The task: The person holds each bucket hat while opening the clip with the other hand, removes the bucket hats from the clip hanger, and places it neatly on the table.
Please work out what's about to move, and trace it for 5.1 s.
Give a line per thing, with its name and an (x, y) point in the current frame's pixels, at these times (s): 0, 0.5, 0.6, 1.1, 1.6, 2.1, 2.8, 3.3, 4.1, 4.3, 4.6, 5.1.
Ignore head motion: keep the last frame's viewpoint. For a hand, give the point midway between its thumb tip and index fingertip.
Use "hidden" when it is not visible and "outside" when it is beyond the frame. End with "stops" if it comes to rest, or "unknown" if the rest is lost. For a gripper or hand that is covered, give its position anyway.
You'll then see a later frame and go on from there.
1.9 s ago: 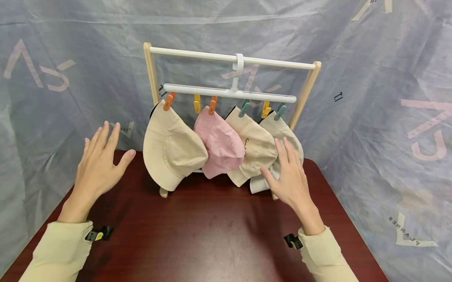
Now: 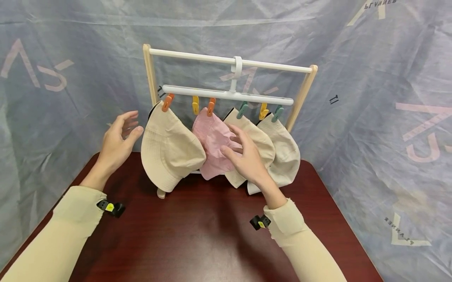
left hand: (139, 119) (146, 116) (147, 115) (150, 112) (152, 113) (152, 114) (153, 118) stops
right hand: (225, 135) (220, 133) (218, 133) (212, 133) (206, 132) (206, 133) (200, 131) (187, 121) (172, 111) (170, 108) (169, 105) (169, 101)

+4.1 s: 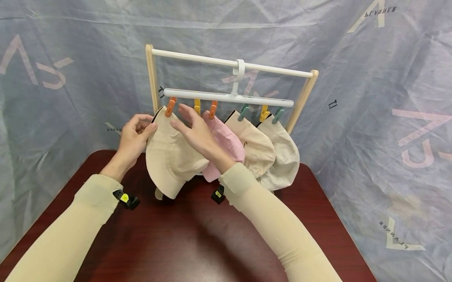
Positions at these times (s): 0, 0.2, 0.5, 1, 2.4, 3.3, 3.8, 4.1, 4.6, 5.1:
left hand: (155, 121) (156, 121) (156, 121) (156, 121) (156, 123) (156, 125) (156, 126) (156, 127) (154, 129) (153, 130)
right hand: (175, 111) (173, 108) (171, 105) stops

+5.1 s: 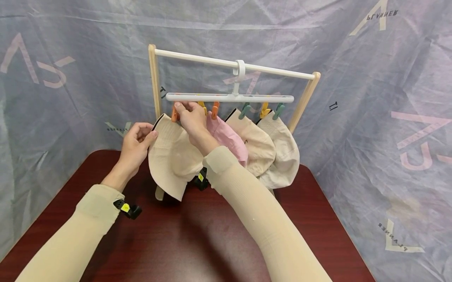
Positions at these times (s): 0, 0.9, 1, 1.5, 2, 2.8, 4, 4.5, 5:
left hand: (156, 129) (152, 131) (152, 131) (152, 133) (151, 134) (149, 134) (147, 135) (145, 135) (142, 134)

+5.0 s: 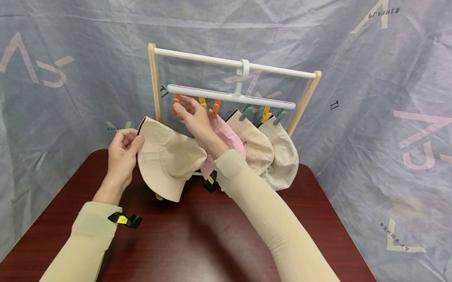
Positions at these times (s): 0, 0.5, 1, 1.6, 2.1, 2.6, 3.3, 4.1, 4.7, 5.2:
beige bucket hat: (168, 158) (166, 159) (164, 160) (165, 160) (162, 161) (161, 163) (158, 165) stops
orange clip: (176, 105) (182, 94) stops
left hand: (141, 134) (136, 134) (133, 135) (133, 135) (129, 137) (126, 140) (123, 144) stops
right hand: (177, 99) (182, 104) (196, 111) (210, 125) (212, 142) (213, 152) (210, 161) (202, 171) (197, 175) (196, 177)

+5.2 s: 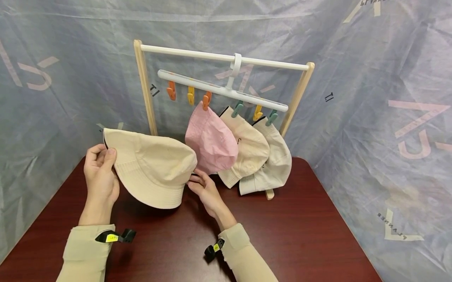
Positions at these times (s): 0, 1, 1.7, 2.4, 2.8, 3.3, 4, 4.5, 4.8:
beige bucket hat: (150, 167) (156, 167) (155, 168) (154, 170) (153, 171) (151, 176) (145, 184) (142, 190) (137, 193)
left hand: (110, 146) (114, 148) (111, 151) (110, 158) (109, 164) (104, 171) (99, 182) (94, 191) (90, 194)
right hand: (191, 176) (195, 175) (196, 174) (196, 174) (196, 173) (194, 174) (188, 178) (183, 182) (180, 185)

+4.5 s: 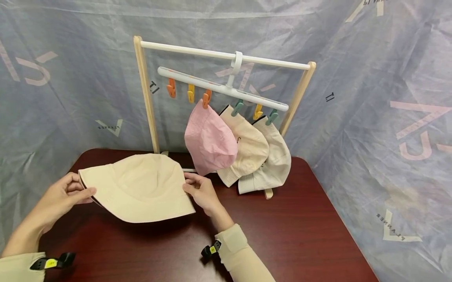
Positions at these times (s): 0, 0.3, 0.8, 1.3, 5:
beige bucket hat: (140, 188) (135, 191) (129, 195) (120, 200) hidden
left hand: (92, 189) (88, 192) (83, 197) (71, 205) unknown
right hand: (182, 181) (178, 184) (172, 185) (163, 188) (158, 192)

